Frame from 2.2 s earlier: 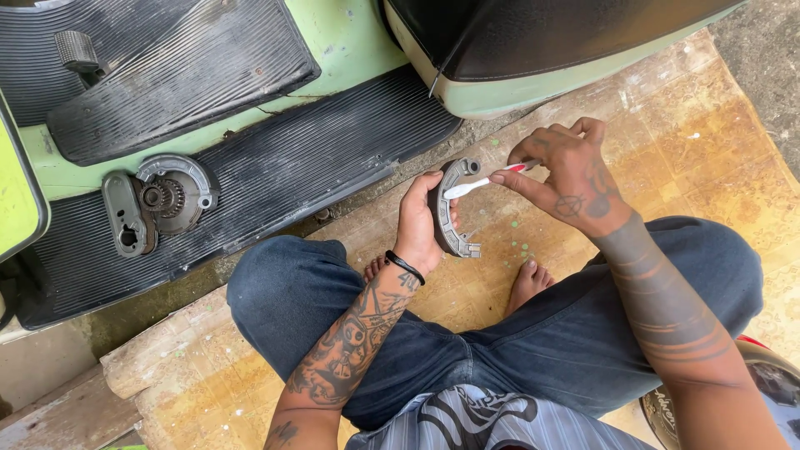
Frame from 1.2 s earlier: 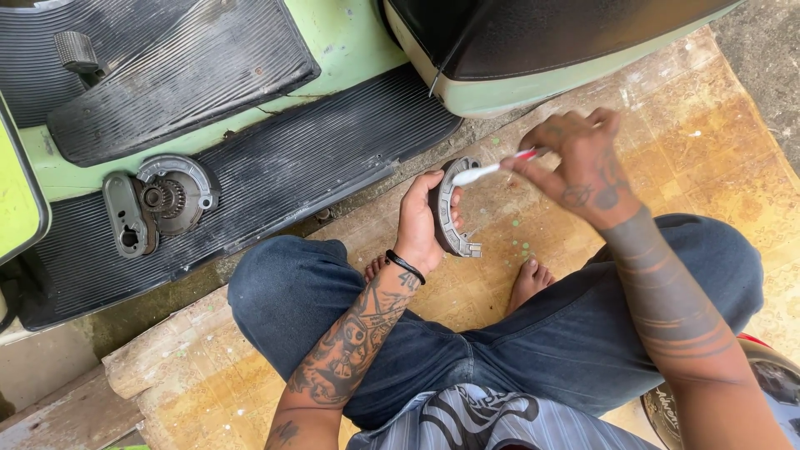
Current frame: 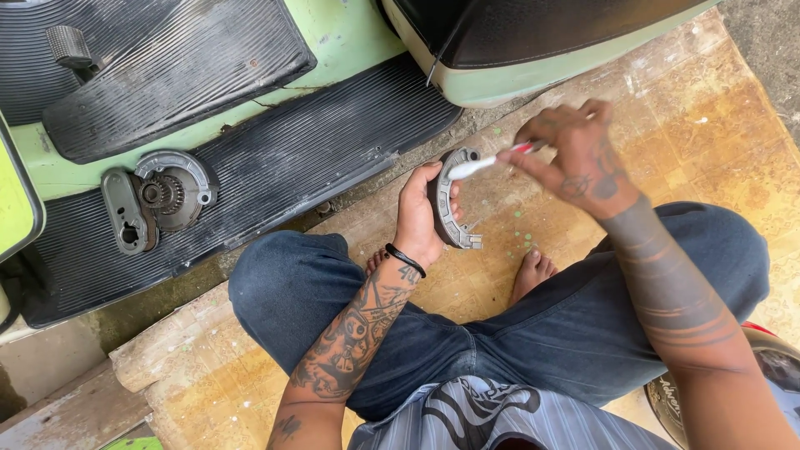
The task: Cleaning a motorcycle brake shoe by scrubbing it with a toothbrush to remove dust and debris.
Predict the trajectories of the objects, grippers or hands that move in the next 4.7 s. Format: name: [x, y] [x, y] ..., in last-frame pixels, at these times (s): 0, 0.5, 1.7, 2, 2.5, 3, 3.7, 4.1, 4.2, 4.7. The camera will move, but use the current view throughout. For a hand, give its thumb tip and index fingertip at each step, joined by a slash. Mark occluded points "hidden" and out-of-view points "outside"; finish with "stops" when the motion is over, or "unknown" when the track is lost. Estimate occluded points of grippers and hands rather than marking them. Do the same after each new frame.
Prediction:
red and white toothbrush: [502, 156] [513, 144] [491, 174] [505, 154] [496, 163] [512, 147] [516, 142] [506, 154] [492, 172] [514, 143]
right hand: [498, 150]/[520, 146] [508, 143]/[530, 138] [491, 167]/[509, 158] [498, 160]/[521, 150] [493, 167]/[511, 147] [504, 147]/[524, 135] [505, 140]/[528, 134] [498, 153]/[519, 143] [493, 162]/[510, 151] [507, 147]/[532, 138]

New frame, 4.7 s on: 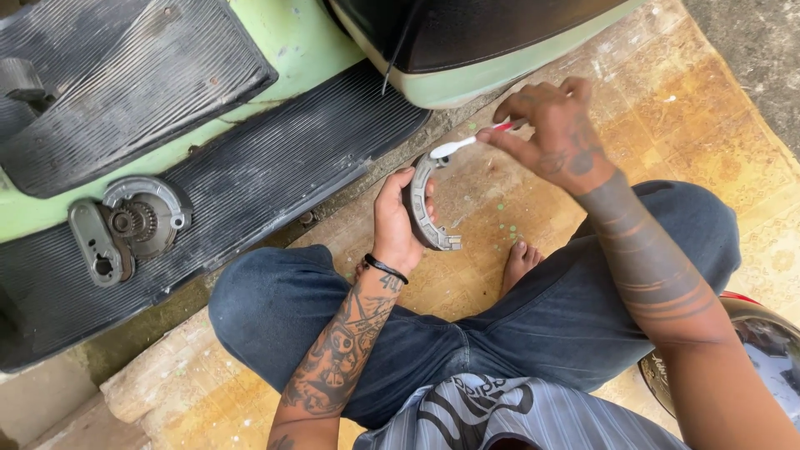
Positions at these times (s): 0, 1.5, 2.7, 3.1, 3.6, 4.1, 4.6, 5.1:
red and white toothbrush: [481, 136] [471, 143] [469, 210] [466, 195] [470, 205] [472, 145] [455, 180] [464, 158]
right hand: [474, 141]/[499, 129] [464, 152]/[482, 137] [462, 207]/[472, 189] [463, 200]/[474, 180] [468, 207]/[481, 185] [466, 159]/[491, 146] [457, 180]/[479, 167] [462, 165]/[481, 150]

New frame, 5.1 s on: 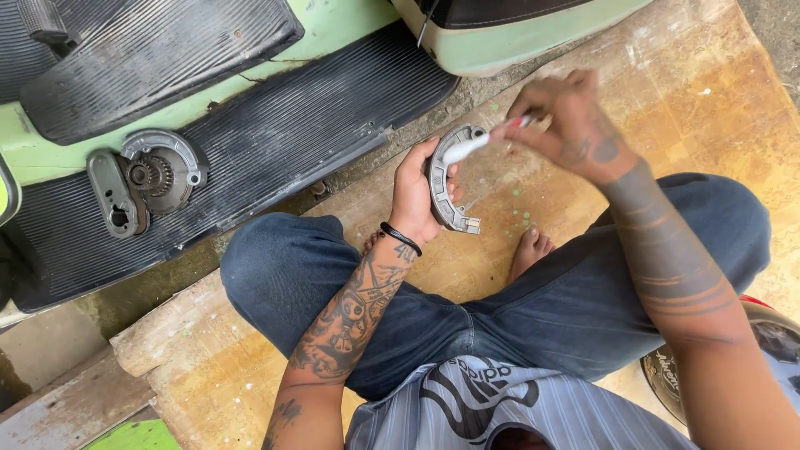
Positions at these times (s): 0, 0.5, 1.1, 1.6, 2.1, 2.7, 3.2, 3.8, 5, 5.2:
curved grey brake shoe: [438, 180] [441, 176] [441, 154] [456, 146] [472, 139] [471, 150] [477, 154] [462, 162] stops
red and white toothbrush: [495, 134] [508, 120] [512, 126] [525, 104] [516, 129] [535, 109] [542, 101] [530, 113] [522, 127] [528, 117]
left hand: [429, 142]/[450, 145] [432, 135]/[451, 143] [425, 141]/[449, 119] [437, 149]/[442, 119] [454, 173]/[458, 129] [449, 183]/[461, 137] [456, 182]/[468, 142] [462, 181]/[469, 159] stops
right hand: [493, 141]/[514, 127] [498, 135]/[523, 121] [509, 125]/[524, 120] [511, 109]/[527, 109] [512, 122]/[524, 117] [525, 110]/[538, 107] [530, 105]/[546, 100] [521, 115]/[537, 107] [514, 124]/[527, 113] [518, 120]/[530, 113]

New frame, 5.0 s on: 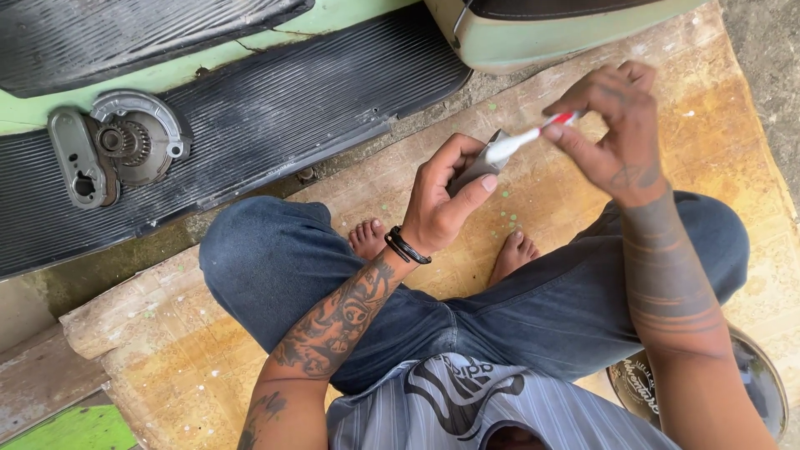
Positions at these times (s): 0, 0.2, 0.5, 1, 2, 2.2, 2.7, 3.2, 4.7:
curved grey brake shoe: [484, 164] [481, 163] [482, 160] [466, 143] [486, 104] [498, 112] [494, 107] [497, 103] [476, 116]
red and white toothbrush: [544, 129] [552, 119] [557, 114] [558, 113] [560, 122] [560, 119] [563, 116] [566, 118] [573, 108]
left hand: [489, 185]/[492, 163] [487, 184]/[491, 163] [485, 178]/[489, 166] [462, 148]/[429, 40] [479, 115]/[457, 14] [502, 122]/[488, 23] [504, 113]/[480, 21] [501, 110]/[478, 13] [459, 119]/[477, 55]
right hand: [537, 125]/[550, 115] [542, 121]/[553, 115] [546, 117]/[559, 112] [550, 116]/[567, 107] [551, 124]/[567, 112] [552, 121]/[569, 112] [552, 119]/[571, 113] [556, 118]/[573, 111] [561, 109]/[585, 108]

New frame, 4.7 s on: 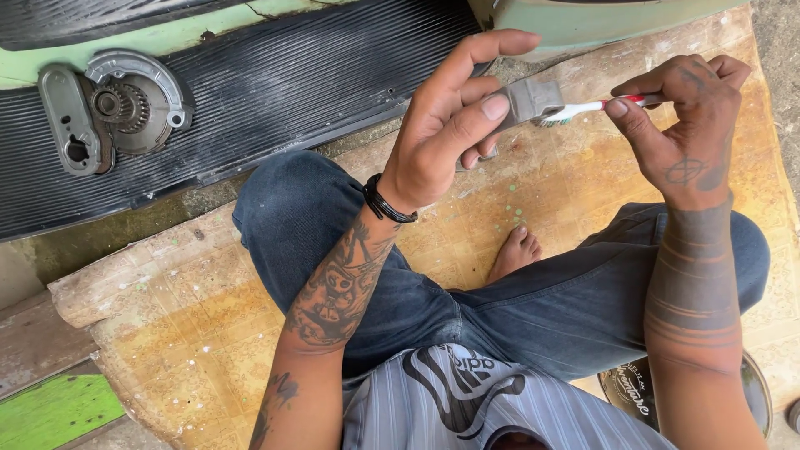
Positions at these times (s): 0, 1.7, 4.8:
curved grey brake shoe: [515, 104] [528, 38] [472, 36]
red and white toothbrush: [605, 105] [584, 109] [570, 116]
left hand: [497, 105]/[524, 37] [549, 41]/[537, 23] [483, 24]/[468, 31]
right hand: [592, 106]/[617, 106] [571, 113]/[595, 107] [561, 114]/[581, 111]

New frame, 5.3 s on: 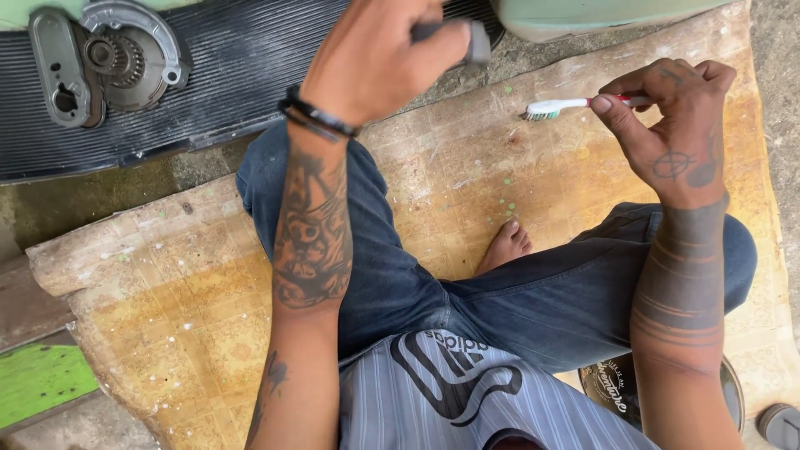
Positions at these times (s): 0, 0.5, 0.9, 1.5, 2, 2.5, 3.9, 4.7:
curved grey brake shoe: [458, 35] [432, 343] [435, 338] [471, 123] [473, 148] [474, 145] [481, 144] [479, 149]
red and white toothbrush: [591, 103] [590, 104] [585, 110] [605, 109] [545, 120] [564, 102] [574, 102] [582, 99]
left hand: [459, 44]/[479, 5] [438, 307]/[550, 308] [432, 352]/[555, 356] [467, 91]/[510, 81] [474, 104]/[508, 91] [480, 96]/[508, 95] [496, 84]/[502, 107] [485, 97]/[508, 108]
right hand: [582, 102]/[602, 98] [584, 104]/[610, 100] [579, 108]/[604, 103] [600, 104]/[603, 100] [548, 115]/[569, 94] [561, 105]/[581, 86] [569, 105]/[592, 87] [568, 109]/[598, 94]

